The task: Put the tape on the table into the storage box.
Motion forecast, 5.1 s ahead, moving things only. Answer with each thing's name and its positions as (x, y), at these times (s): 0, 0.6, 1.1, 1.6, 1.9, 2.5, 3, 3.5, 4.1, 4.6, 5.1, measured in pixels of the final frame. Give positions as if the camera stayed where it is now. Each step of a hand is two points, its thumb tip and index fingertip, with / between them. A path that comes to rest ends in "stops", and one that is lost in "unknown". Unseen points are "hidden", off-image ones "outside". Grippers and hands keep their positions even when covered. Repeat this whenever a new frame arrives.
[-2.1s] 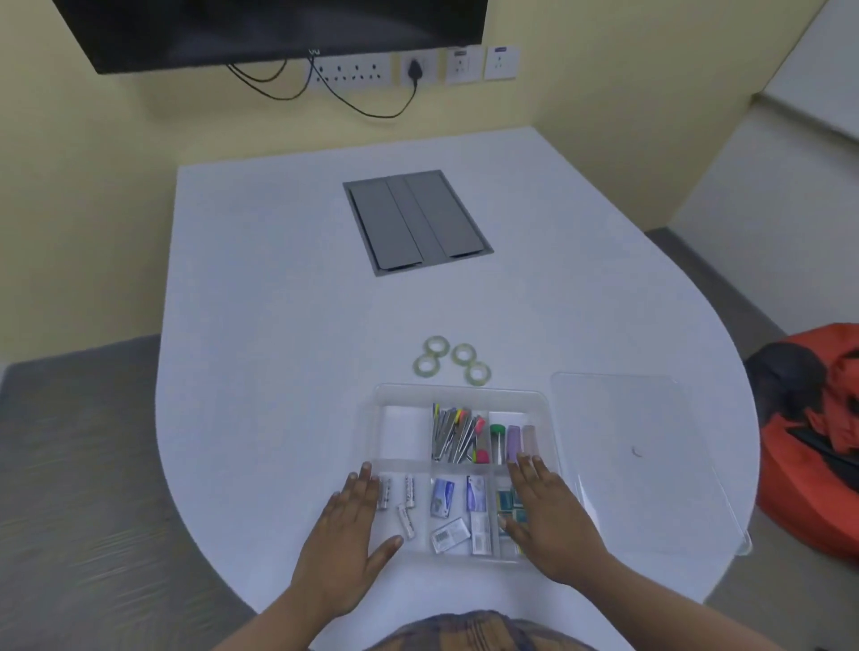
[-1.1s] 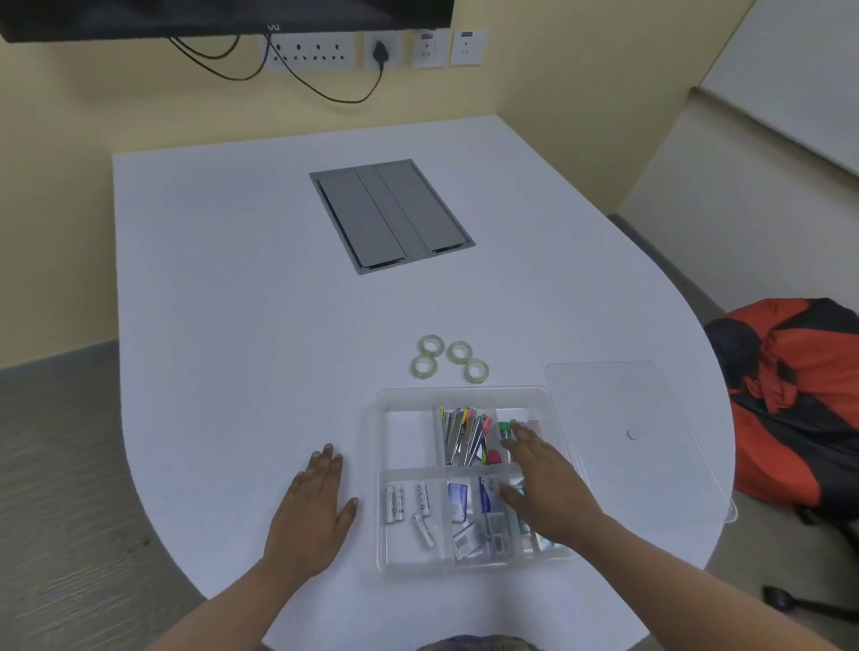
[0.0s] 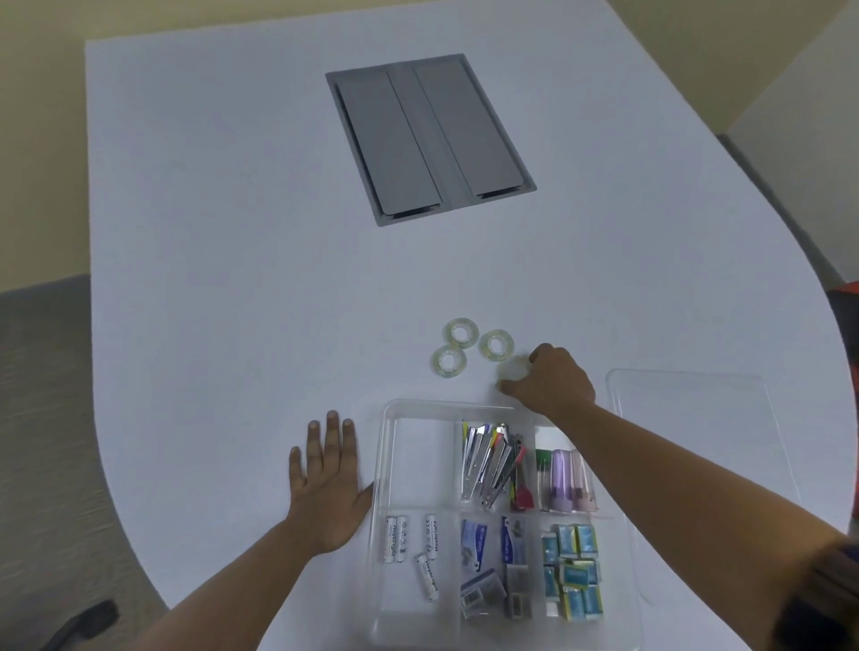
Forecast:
clear tape roll: (514, 370) (464, 414) (429, 482) (437, 485) stops
clear tape roll: (448, 361) (448, 361) (448, 361) (448, 361) (448, 361) (446, 352) (421, 452) (416, 456) (411, 461) stops
clear tape roll: (462, 333) (462, 333) (462, 333) (462, 333) (462, 333) (462, 333) (462, 333) (462, 333) (462, 331) (456, 329) (432, 398)
left hand: (375, 477)/(337, 423) (376, 477)/(338, 422) (378, 477)/(338, 421) (370, 430)/(349, 397) (449, 369)/(431, 343) (457, 371)/(440, 353) (426, 468)/(414, 442) (431, 432)/(419, 410) (464, 347)/(455, 308) (464, 346)/(458, 296) (447, 420)/(432, 373)
right hand: (496, 383)/(532, 365) (455, 438)/(463, 392) (431, 486)/(446, 482) (471, 442)/(489, 390) (475, 446)/(493, 390) (480, 441)/(492, 390) (481, 442)/(493, 390) (481, 442)/(492, 391) (482, 440)/(492, 390) (482, 436)/(487, 395) (494, 368)/(506, 328)

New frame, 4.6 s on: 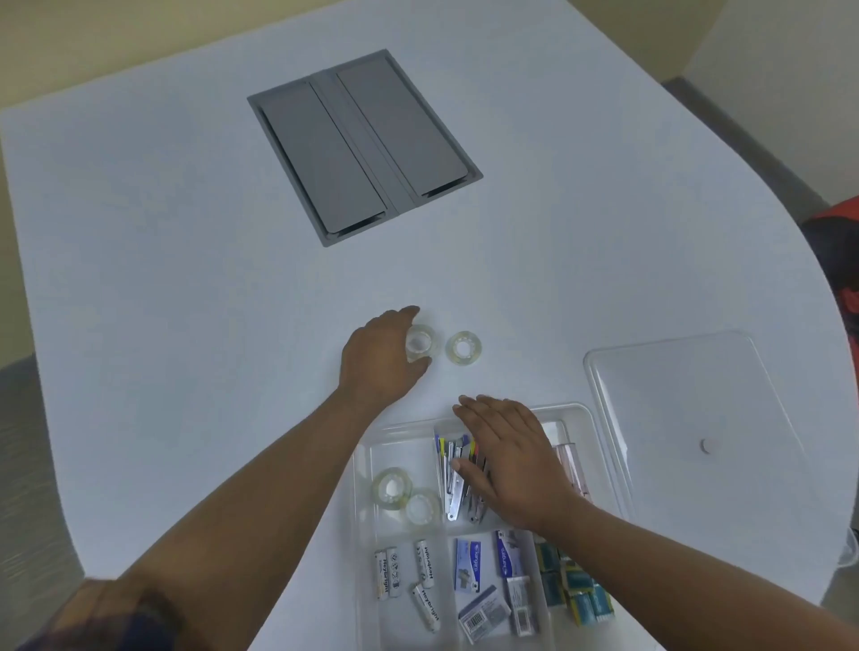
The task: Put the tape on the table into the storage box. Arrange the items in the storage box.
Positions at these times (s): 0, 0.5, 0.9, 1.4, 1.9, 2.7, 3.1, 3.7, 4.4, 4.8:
clear tape roll: (419, 341) (398, 423) (396, 471) (412, 470) (411, 460) (411, 460) (405, 462) hidden hidden hidden
clear tape roll: (463, 348) (464, 348) (463, 353) (463, 402) (419, 501) (417, 517) hidden hidden hidden hidden
left hand: (427, 358)/(413, 308) (413, 446)/(390, 398) (410, 486)/(384, 435) (425, 481)/(398, 429) (344, 543)/(308, 500) (354, 579)/(292, 524) (355, 579)/(298, 519) (355, 604)/(306, 518) (358, 613)/(304, 519) (357, 612)/(304, 519)
right hand: (456, 453)/(457, 406) (464, 374)/(470, 330) (459, 370)/(467, 339) (450, 430)/(463, 384) (414, 535)/(406, 477) (416, 552)/(416, 511) (401, 492)/(398, 459) (420, 491)/(407, 475) (384, 512)/(394, 492) (392, 468)/(401, 460)

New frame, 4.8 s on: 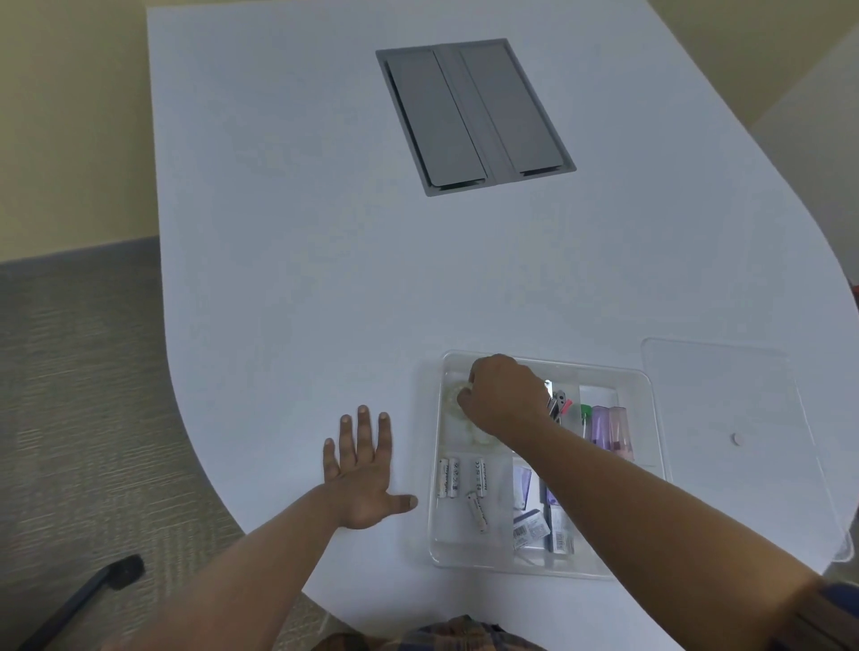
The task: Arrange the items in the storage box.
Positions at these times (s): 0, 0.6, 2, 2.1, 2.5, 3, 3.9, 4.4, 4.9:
right hand: (472, 387)/(478, 385) (482, 398)/(477, 394) (454, 423)/(476, 400) (457, 417)/(476, 390) (477, 417)/(468, 412) (455, 400)/(462, 386) (512, 392)/(489, 377) (496, 416)/(496, 417) (470, 417)/(490, 420)

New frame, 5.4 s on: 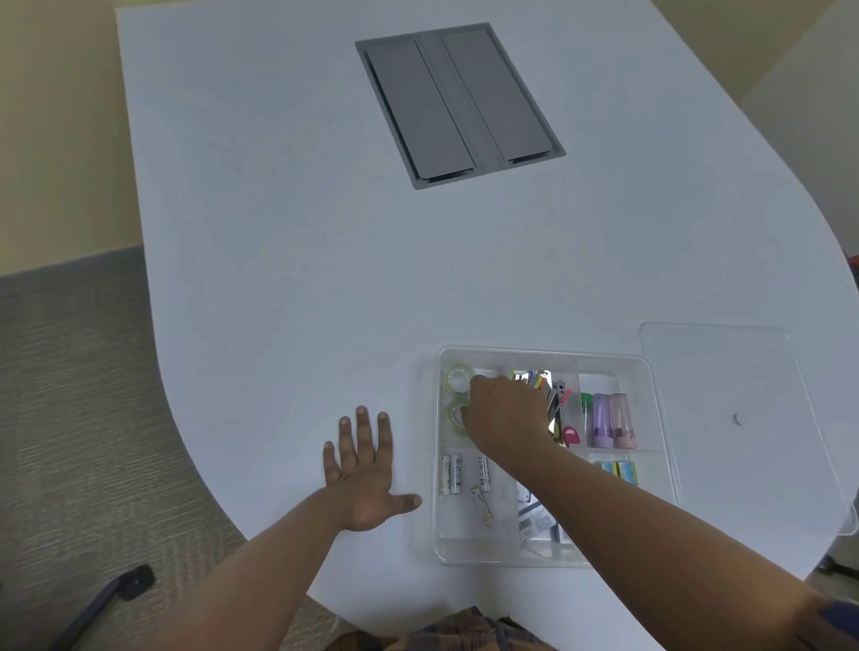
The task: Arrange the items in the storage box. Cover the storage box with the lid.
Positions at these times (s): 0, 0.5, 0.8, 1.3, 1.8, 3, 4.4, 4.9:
clear plastic lid: (738, 419) (738, 419) (738, 419) (760, 434) (787, 422) (627, 433) (559, 442) (557, 410)
clear compartment storage box: (550, 455) (550, 455) (550, 455) (550, 455) (550, 455) (550, 455) (553, 455) (551, 421)
left hand: (420, 502)/(383, 416) (421, 504)/(377, 418) (421, 475)/(375, 415) (574, 506)/(562, 427) (711, 526)/(668, 457) (467, 389)/(475, 394) (479, 492)/(460, 362) (473, 451)/(462, 335)
right hand: (474, 404)/(482, 402) (471, 426)/(482, 426) (530, 466)/(533, 455) (703, 500)/(702, 484) (722, 514)/(725, 507) (832, 334)/(837, 320) (596, 462)/(633, 357) (599, 446)/(627, 344)

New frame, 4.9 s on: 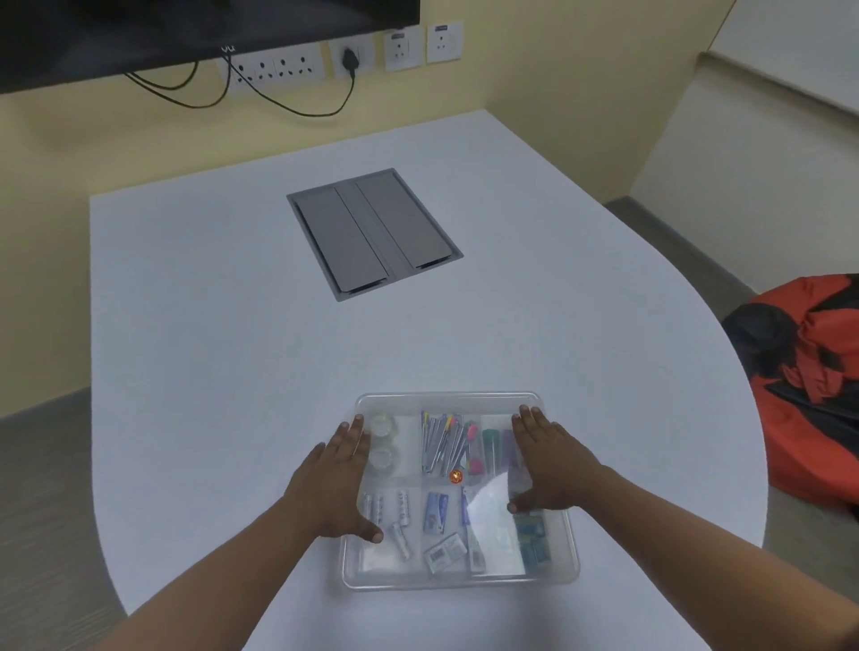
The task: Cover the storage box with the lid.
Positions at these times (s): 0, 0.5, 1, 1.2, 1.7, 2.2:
left hand: (384, 531)/(368, 422) (367, 581)/(367, 448) (402, 510)/(371, 405) (421, 467)/(377, 400) (415, 465)/(380, 408) (413, 457)/(376, 400)
right hand: (502, 507)/(515, 407) (535, 595)/(512, 454) (504, 490)/(530, 397) (492, 468)/(532, 397) (495, 453)/(529, 406) (494, 448)/(532, 401)

